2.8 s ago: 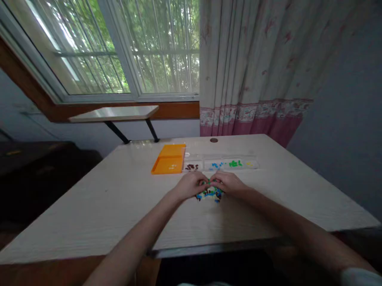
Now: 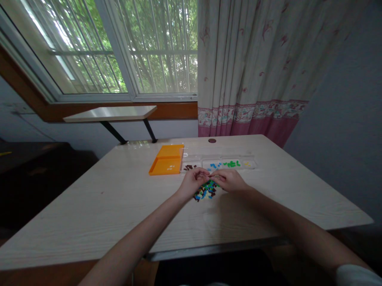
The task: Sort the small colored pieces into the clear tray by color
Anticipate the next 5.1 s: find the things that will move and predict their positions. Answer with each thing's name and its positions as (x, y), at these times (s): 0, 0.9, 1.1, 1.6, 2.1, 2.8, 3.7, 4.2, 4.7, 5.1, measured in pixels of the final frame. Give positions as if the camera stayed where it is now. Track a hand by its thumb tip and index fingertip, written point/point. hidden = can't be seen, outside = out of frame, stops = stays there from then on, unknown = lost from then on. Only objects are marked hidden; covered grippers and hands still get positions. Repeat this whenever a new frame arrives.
small dark brown piece: (210, 175) (202, 166) (202, 165) (189, 162) hidden hidden hidden hidden hidden hidden
small dark brown piece: hidden (223, 188) (222, 188) (220, 188) (212, 177) (210, 177) (195, 164) hidden hidden hidden
left hand: (211, 179)/(209, 176) (199, 169)/(200, 169) (200, 168)/(200, 168) (187, 163)/(188, 163) (203, 176)/(203, 175) (207, 179)/(209, 177) (193, 166)/(194, 165) (200, 174)/(201, 171) (209, 180)/(211, 178) (206, 177)/(208, 175)
right hand: (212, 179)/(210, 177) (229, 191)/(227, 187) (225, 191)/(224, 189) (224, 189)/(222, 189) (213, 178)/(213, 180) (211, 176)/(210, 179) (221, 187)/(221, 189) (215, 177)/(215, 181) (212, 178)/(212, 182) (216, 178)/(216, 179)

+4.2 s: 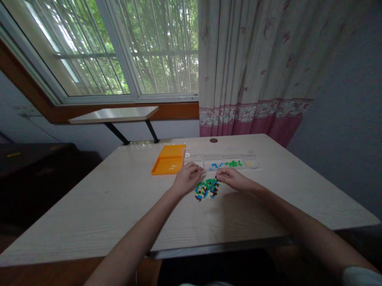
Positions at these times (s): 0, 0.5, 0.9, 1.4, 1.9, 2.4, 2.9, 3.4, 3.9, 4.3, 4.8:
small dark brown piece: (216, 176) (213, 176) (211, 176) (201, 166) (188, 163) hidden hidden hidden hidden hidden hidden
small dark brown piece: hidden hidden hidden hidden (219, 180) (214, 178) (212, 178) (201, 166) (190, 161) hidden hidden
left hand: (202, 173)/(203, 171) (211, 180)/(213, 178) (208, 177)/(210, 175) (199, 169)/(200, 166) (187, 164)/(187, 163) (212, 181)/(212, 180) (209, 179)/(210, 179) (198, 168)/(199, 167) (188, 163)/(189, 163) (196, 169)/(197, 170) (212, 181)/(212, 179)
right hand: (217, 177)/(217, 180) (214, 177)/(214, 182) (218, 177)/(218, 179) (225, 181)/(221, 181) (223, 179)/(222, 180) (215, 178)/(215, 179) (216, 179)/(215, 179) (221, 187)/(218, 186) (220, 188)/(218, 187) (217, 184)/(216, 183) (213, 180)/(213, 179)

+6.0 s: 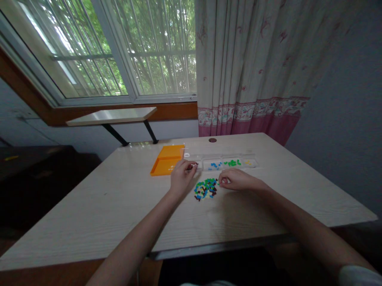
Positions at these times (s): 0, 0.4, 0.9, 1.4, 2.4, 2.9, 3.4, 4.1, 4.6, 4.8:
small green piece: hidden hidden (213, 181) (211, 178) (223, 163) (232, 160) hidden hidden hidden hidden
small pale cream piece: hidden hidden hidden hidden hidden hidden (209, 177) (210, 179) (204, 169) (199, 167)
left hand: (196, 167)/(196, 165) (191, 166)/(192, 165) (211, 182)/(212, 184) (209, 179)/(210, 179) (204, 204)/(205, 201) (209, 189)/(207, 191) (208, 179)/(208, 182) (210, 182)/(209, 181) (203, 173)/(203, 172) (197, 168)/(197, 167)
right hand: (225, 183)/(222, 186) (226, 183)/(221, 187) (217, 181)/(215, 182) (213, 180)/(213, 179) (227, 166)/(224, 165) (236, 159)/(235, 159) (213, 181)/(208, 178) (212, 181)/(211, 179) (213, 182)/(212, 180) (216, 189)/(214, 188)

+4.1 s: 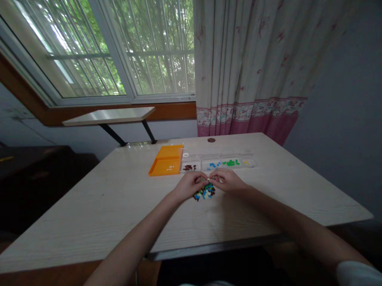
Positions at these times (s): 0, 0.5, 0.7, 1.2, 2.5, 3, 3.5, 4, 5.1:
small pale cream piece: (208, 180) (202, 169) (197, 167) (198, 167) hidden hidden hidden hidden hidden
small blue piece: hidden hidden hidden hidden hidden (209, 179) (208, 178) (209, 176) (220, 164)
left hand: (208, 182)/(207, 181) (201, 173)/(201, 173) (195, 168)/(195, 167) (196, 169)/(196, 168) (197, 177)/(198, 177) (207, 182)/(207, 182) (205, 180)/(206, 179) (204, 179)/(205, 177) (199, 186)/(200, 188)
right hand: (211, 181)/(209, 179) (212, 182)/(211, 180) (214, 189)/(212, 188) (214, 191)/(208, 190) (211, 186)/(208, 185) (211, 179)/(210, 179) (211, 180)/(210, 179) (212, 178)/(211, 177) (221, 168)/(219, 167)

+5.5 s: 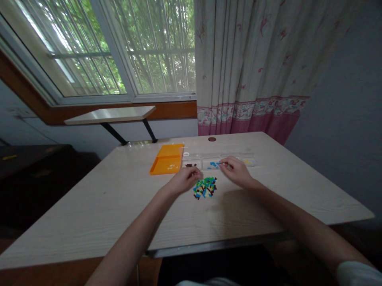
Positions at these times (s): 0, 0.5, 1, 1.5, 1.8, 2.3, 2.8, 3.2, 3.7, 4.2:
small blue piece: hidden hidden (207, 177) (216, 168) (216, 168) (220, 163) hidden hidden hidden hidden
small dark brown piece: hidden hidden hidden hidden hidden hidden hidden (207, 178) (208, 175) (200, 164)
left hand: (199, 177)/(200, 179) (203, 174)/(200, 173) (208, 179)/(206, 178) (194, 196)/(189, 193) (196, 201)/(194, 197) (194, 200)/(194, 198) (202, 178)/(201, 181) (207, 180)/(207, 181) (206, 178)/(206, 178) (196, 167)/(197, 166)
right hand: (222, 166)/(220, 165) (219, 163)/(217, 162) (210, 180)/(208, 178) (218, 170)/(217, 170) (219, 170)/(218, 170) (223, 166)/(222, 164) (227, 163)/(224, 161) (209, 182)/(208, 179) (211, 177)/(211, 176) (209, 190)/(208, 190)

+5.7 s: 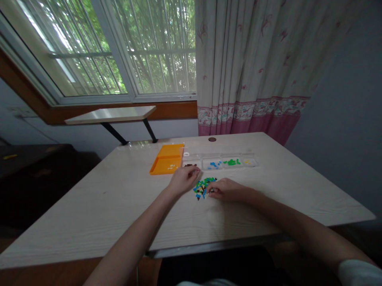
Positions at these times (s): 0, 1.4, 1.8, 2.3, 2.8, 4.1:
small white piece: hidden (207, 172) (198, 163) (177, 158) hidden hidden
left hand: (197, 173)/(199, 173) (205, 175)/(205, 173) (197, 168)/(198, 165) (179, 159)/(176, 159) (189, 167)/(190, 166) (196, 168)/(196, 166)
right hand: (211, 196)/(208, 194) (212, 178)/(210, 177) (209, 191)/(205, 190) (210, 188)/(208, 188) (211, 182)/(210, 181) (221, 176)/(217, 176)

